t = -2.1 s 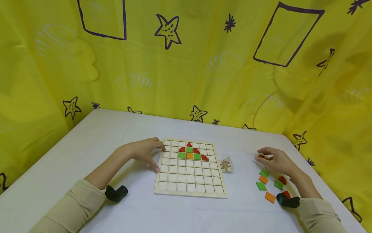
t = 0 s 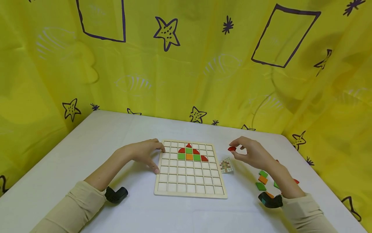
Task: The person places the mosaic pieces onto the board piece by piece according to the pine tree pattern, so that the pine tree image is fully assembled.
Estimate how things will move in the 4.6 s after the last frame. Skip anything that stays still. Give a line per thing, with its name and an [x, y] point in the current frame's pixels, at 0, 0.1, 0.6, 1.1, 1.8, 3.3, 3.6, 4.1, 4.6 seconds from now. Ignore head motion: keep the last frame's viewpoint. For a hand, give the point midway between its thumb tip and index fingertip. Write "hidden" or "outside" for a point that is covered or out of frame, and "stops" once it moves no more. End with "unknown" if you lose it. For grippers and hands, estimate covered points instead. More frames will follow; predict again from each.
red quarter-circle mosaic piece: [232, 149] [230, 149] [217, 150] [202, 150] [186, 151] [174, 156] stops
right hand: [234, 152] [232, 152] [219, 152] [205, 154] [187, 155] [180, 158] [192, 161] [212, 163] [229, 162]

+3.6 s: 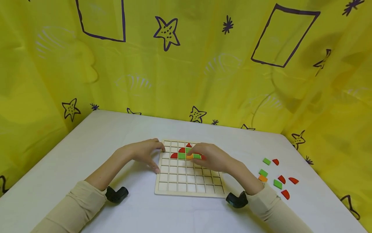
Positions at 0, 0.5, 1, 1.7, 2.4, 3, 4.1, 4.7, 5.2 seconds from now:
green square mosaic piece: [263, 173] [263, 173] [263, 173] [263, 173] [263, 173] [263, 174] [249, 165] [236, 161] [223, 159]
right hand: [192, 160] [212, 162] [229, 161] [252, 162] [265, 171] [265, 175] [253, 168] [241, 165] [228, 162]

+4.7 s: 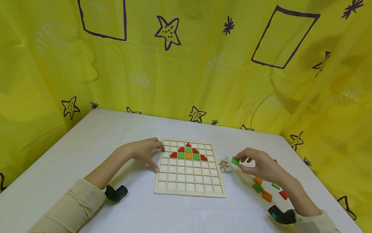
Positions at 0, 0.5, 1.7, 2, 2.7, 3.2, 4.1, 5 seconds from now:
green square mosaic piece: [235, 161] [222, 158] [193, 163] [189, 162] stops
right hand: [240, 165] [228, 162] [198, 166] [195, 166] [206, 168] [228, 167] [260, 168] [279, 180]

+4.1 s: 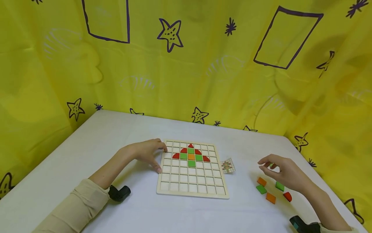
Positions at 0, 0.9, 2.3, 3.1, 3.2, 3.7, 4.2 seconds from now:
red quarter-circle mosaic piece: [283, 180] [283, 180] [281, 177] [258, 164] [255, 163] [241, 160] [228, 158]
right hand: [264, 170] [283, 182] [281, 183] [259, 169] [256, 168] [243, 165] [230, 163]

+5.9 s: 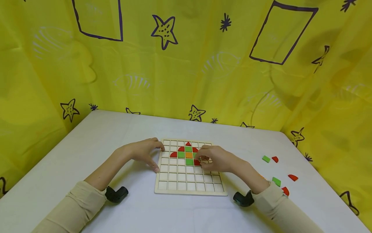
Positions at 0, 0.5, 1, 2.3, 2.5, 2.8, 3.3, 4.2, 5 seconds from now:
red quarter-circle mosaic piece: [293, 177] [293, 177] hidden [293, 177] [293, 177] [292, 176] [283, 168] [257, 160] [233, 157]
right hand: [202, 164] [227, 157] [253, 158] [293, 179] [295, 179] [294, 179] [284, 171] [259, 163] [235, 160]

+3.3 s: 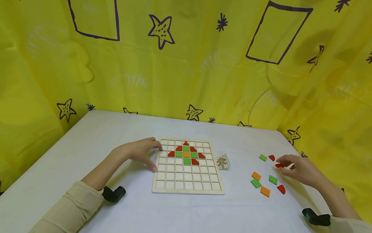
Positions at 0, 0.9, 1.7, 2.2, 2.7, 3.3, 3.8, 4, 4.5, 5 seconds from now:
red quarter-circle mosaic piece: [280, 166] [253, 158] [230, 155] [217, 156] [201, 157] [184, 159] [179, 161] stops
right hand: [280, 169] [255, 161] [232, 158] [219, 159] [203, 160] [185, 162] [180, 163] [181, 164] [200, 154] [219, 156]

